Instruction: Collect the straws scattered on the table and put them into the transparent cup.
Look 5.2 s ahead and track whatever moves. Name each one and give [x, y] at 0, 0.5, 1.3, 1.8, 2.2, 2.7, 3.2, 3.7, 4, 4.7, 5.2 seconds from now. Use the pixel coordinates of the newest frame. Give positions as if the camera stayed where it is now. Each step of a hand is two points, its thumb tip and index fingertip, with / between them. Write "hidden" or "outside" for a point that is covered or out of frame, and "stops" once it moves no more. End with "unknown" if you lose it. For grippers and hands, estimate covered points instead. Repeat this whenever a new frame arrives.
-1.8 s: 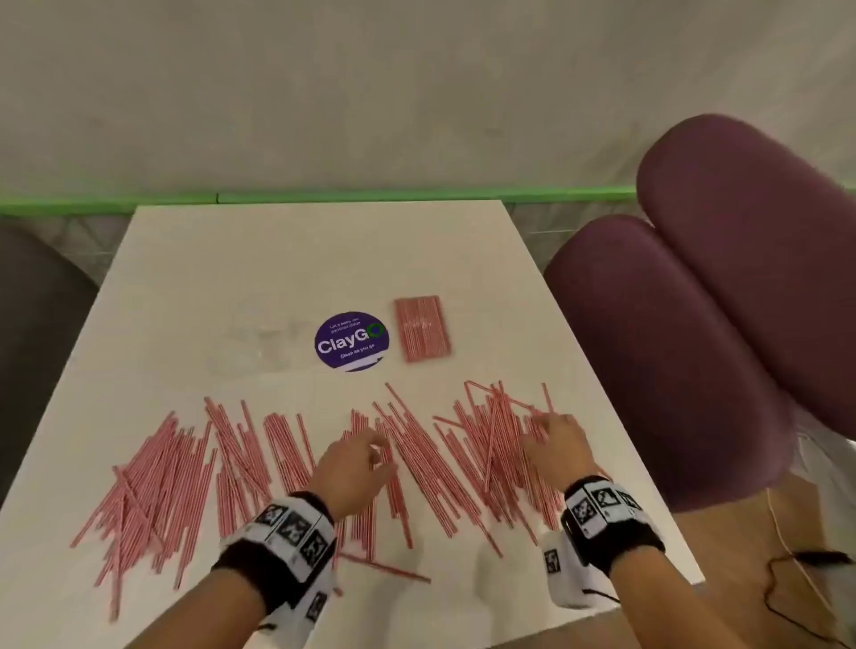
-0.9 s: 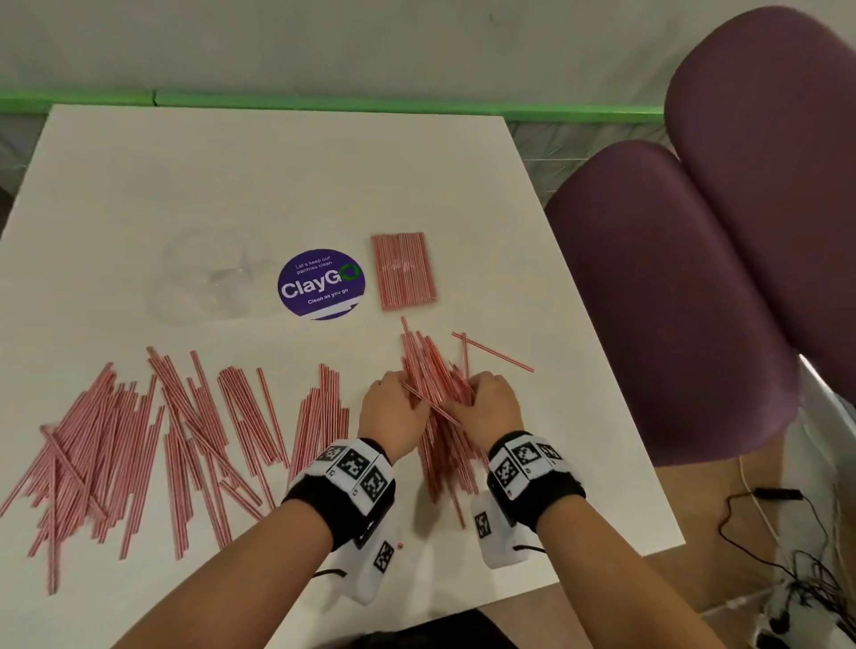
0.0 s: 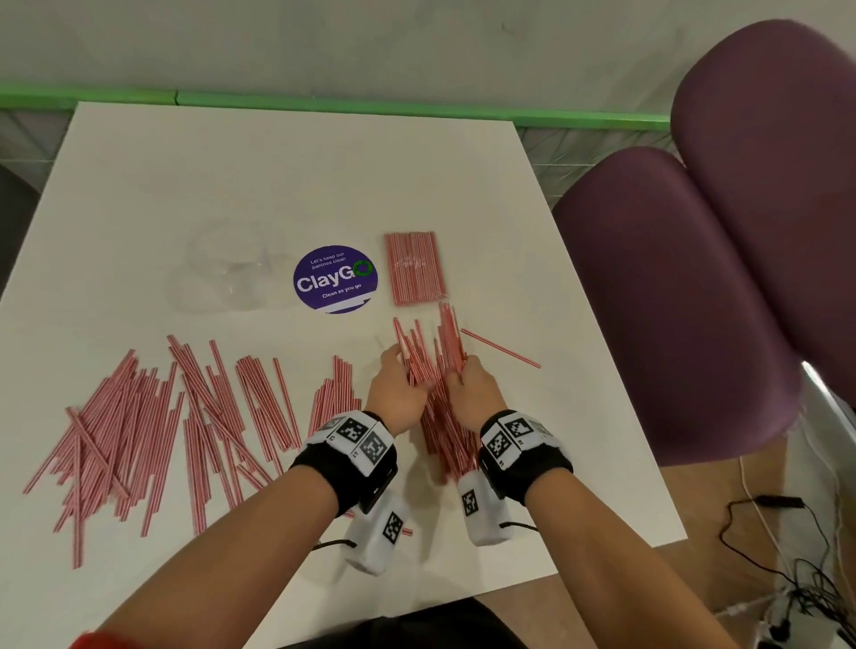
bunch of red striped straws: [439, 392] [440, 380] [444, 363] [470, 348] [488, 338] [502, 335] [458, 325] [476, 292] [458, 301] [401, 325] [442, 275]
left hand: [430, 380]/[397, 344] [437, 362]/[438, 363] [429, 356]/[434, 359] [432, 397]/[450, 361] [418, 387]/[429, 401] [381, 332]/[394, 350] [433, 344]/[430, 335] [408, 327]/[432, 360] [406, 336]/[432, 351] [405, 226]/[426, 232] [358, 233]/[378, 235]
right hand: [452, 367]/[453, 373] [449, 332]/[430, 350] [412, 340]/[410, 348] [452, 326]/[459, 319] [483, 308]/[495, 305] [503, 301]/[524, 294] [430, 297]/[438, 327] [442, 270]/[448, 295] [414, 284]/[418, 277] [368, 327]/[380, 351] [406, 262]/[410, 286]

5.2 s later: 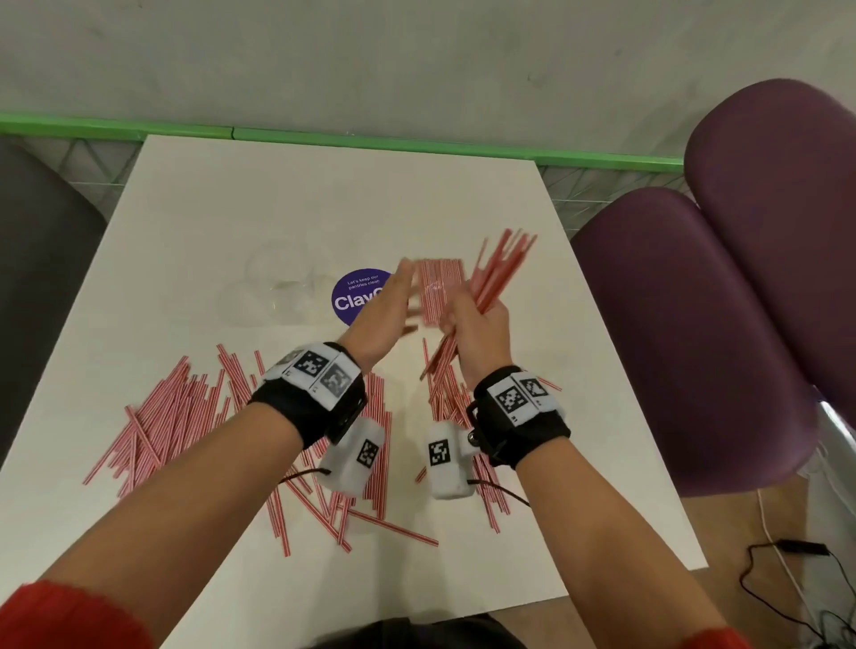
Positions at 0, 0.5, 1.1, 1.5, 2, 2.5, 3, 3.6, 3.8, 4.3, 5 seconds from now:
bunch of red striped straws: [477, 298] [413, 269] [302, 204] [280, 259] [281, 262] stops
bunch of red striped straws: [370, 448] [370, 448] [370, 448] [370, 448] [370, 448] [370, 448] [389, 434] [418, 442] [412, 434] [408, 412] [443, 326]
left hand: [405, 258]/[418, 261] [367, 307]/[395, 314] [305, 295]/[246, 234] [305, 290]/[256, 248] [308, 291]/[245, 239] [361, 359]/[316, 322] [401, 433]/[366, 397] [410, 426]/[398, 412] [396, 418]/[397, 406] [399, 411]/[395, 390] [384, 362]/[414, 403]
right hand: [445, 285]/[449, 306] [377, 253]/[381, 283] [266, 184]/[266, 206] [246, 228]/[249, 228] [268, 231]/[259, 211] [485, 353]/[500, 338] [440, 423]/[459, 401] [413, 421]/[424, 442] [404, 414]/[413, 438] [397, 385]/[395, 397] [428, 288]/[427, 315]

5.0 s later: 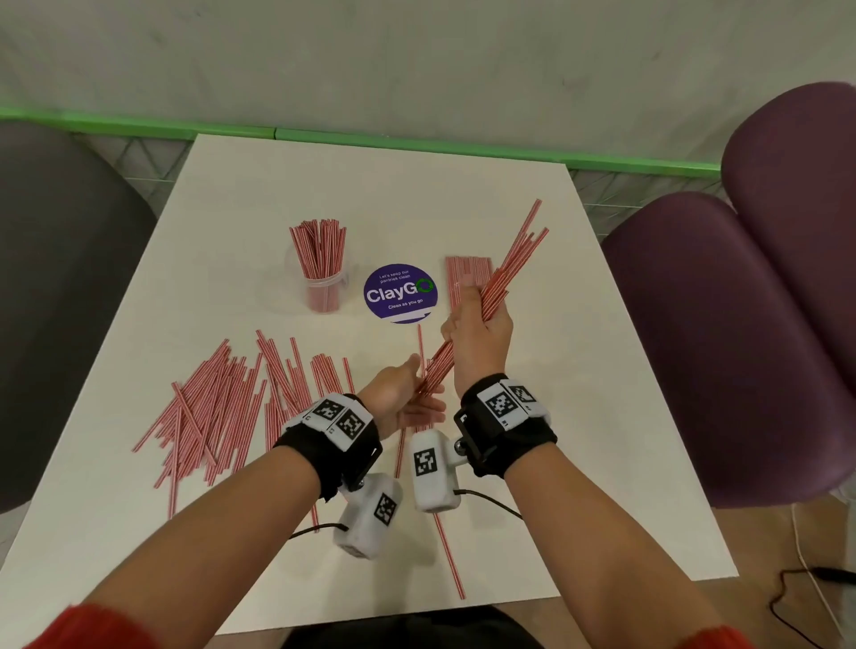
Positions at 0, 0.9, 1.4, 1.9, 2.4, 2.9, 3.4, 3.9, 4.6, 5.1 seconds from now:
bunch of red striped straws: [477, 314] [408, 320] [411, 314] [461, 274] [377, 250] [337, 190] [305, 240] [301, 245] hidden hidden
left hand: [415, 352]/[443, 392] [400, 218]/[427, 226] [409, 245]/[435, 260] [398, 284]/[409, 320] [344, 300]/[361, 311] [320, 277]/[275, 229] [339, 286]/[292, 242] [341, 283]/[288, 240] [450, 535]/[465, 511] [454, 463]/[450, 465]
right hand: [463, 279]/[462, 304] [385, 329]/[405, 348] [389, 316]/[402, 340] [444, 234]/[448, 259] [362, 220]/[370, 242] [331, 159]/[331, 179] [293, 232]/[296, 208] [299, 230]/[299, 198] [481, 392]/[483, 377] [475, 389]/[472, 379]

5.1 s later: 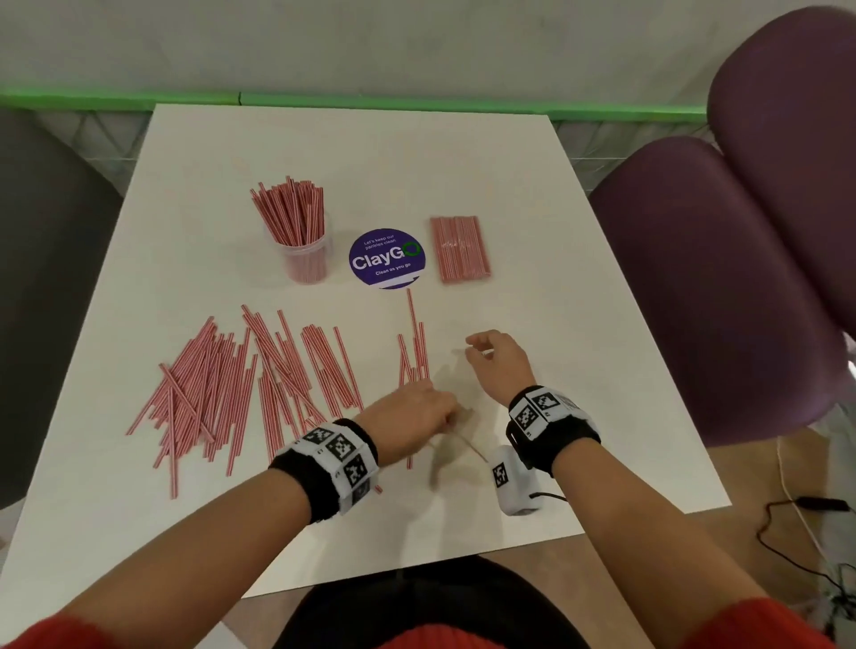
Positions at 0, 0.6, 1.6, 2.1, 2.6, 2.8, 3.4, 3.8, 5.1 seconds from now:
bunch of red striped straws: [293, 384] [295, 384] [333, 382] [327, 370] [285, 345] [294, 338] [297, 362] [311, 350] [270, 298]
left hand: [454, 420]/[450, 422] [320, 396]/[319, 359] [342, 367]/[321, 351] [331, 366]/[325, 354] [298, 340]/[299, 317] [303, 351]/[310, 319] [329, 340]/[321, 357] [344, 329]/[338, 344] [284, 279]/[305, 284]
right hand: [470, 348]/[467, 339] [387, 374]/[397, 355] [352, 367]/[349, 360] [330, 361]/[324, 363] [322, 343]/[320, 352] [321, 328]/[310, 335] [359, 251]/[365, 251] [330, 245]/[317, 249] [287, 306]/[293, 335]

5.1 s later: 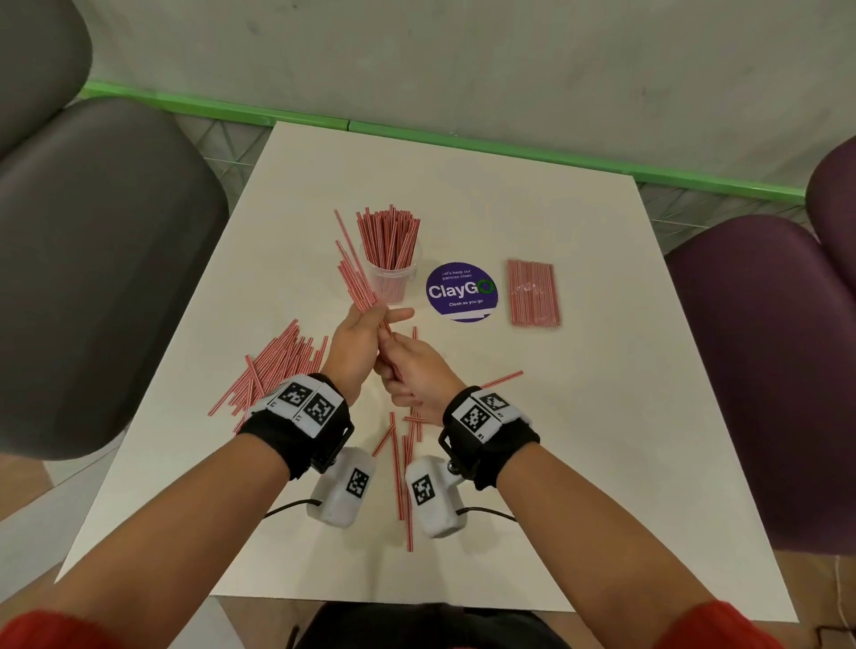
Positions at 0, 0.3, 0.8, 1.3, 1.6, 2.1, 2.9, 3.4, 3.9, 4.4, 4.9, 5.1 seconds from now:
bunch of red striped straws: [373, 318] [378, 306] [372, 318] [382, 327] [358, 385] [385, 437] [375, 398] [395, 358] [372, 302] [343, 189] [378, 238] [378, 237]
left hand: [380, 301]/[395, 307] [381, 275]/[393, 282] [362, 280]/[357, 246] [389, 296]/[401, 313] [384, 364]/[374, 377] [416, 460]/[398, 453] [393, 379]/[399, 386] [411, 313]/[419, 338] [381, 260]/[390, 275] [343, 157]/[345, 166] [384, 236]/[366, 239] [391, 233]/[359, 210]
right hand: [379, 326]/[382, 355] [383, 327]/[381, 349] [374, 339]/[379, 367] [378, 335]/[362, 349] [428, 398]/[437, 374] [447, 427]/[449, 417] [447, 359]/[449, 349] [406, 319]/[403, 308] [389, 300]/[383, 281] [413, 251]/[420, 242] [397, 262]/[408, 256] [396, 261]/[428, 233]

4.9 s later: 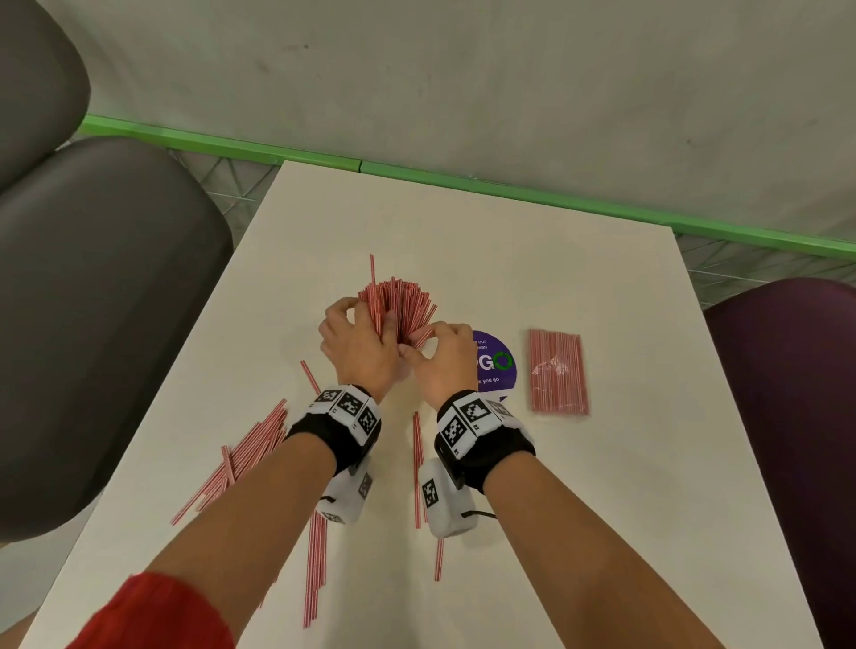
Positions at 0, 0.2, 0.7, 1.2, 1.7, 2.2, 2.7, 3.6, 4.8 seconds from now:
bunch of red striped straws: [380, 312] [379, 314] [400, 314] hidden hidden hidden hidden hidden hidden
bunch of red striped straws: [247, 471] [247, 471] [247, 471] [247, 471] [247, 471] [247, 471] [247, 471] [238, 523] [263, 516]
left hand: [387, 311]/[367, 310] [394, 311]/[359, 282] [389, 290]/[384, 264] [318, 389]/[321, 357] [318, 429]/[316, 421] [300, 408]/[314, 383] [356, 399]/[373, 440] [234, 403]/[254, 429] [314, 454]/[295, 485]
right hand: [400, 344]/[414, 334] [398, 344]/[438, 308] [397, 326]/[424, 278] [436, 432]/[470, 419] [404, 467]/[419, 459] [407, 465]/[409, 453] [356, 406]/[343, 431] [262, 468]/[275, 463] [299, 486]/[285, 480]

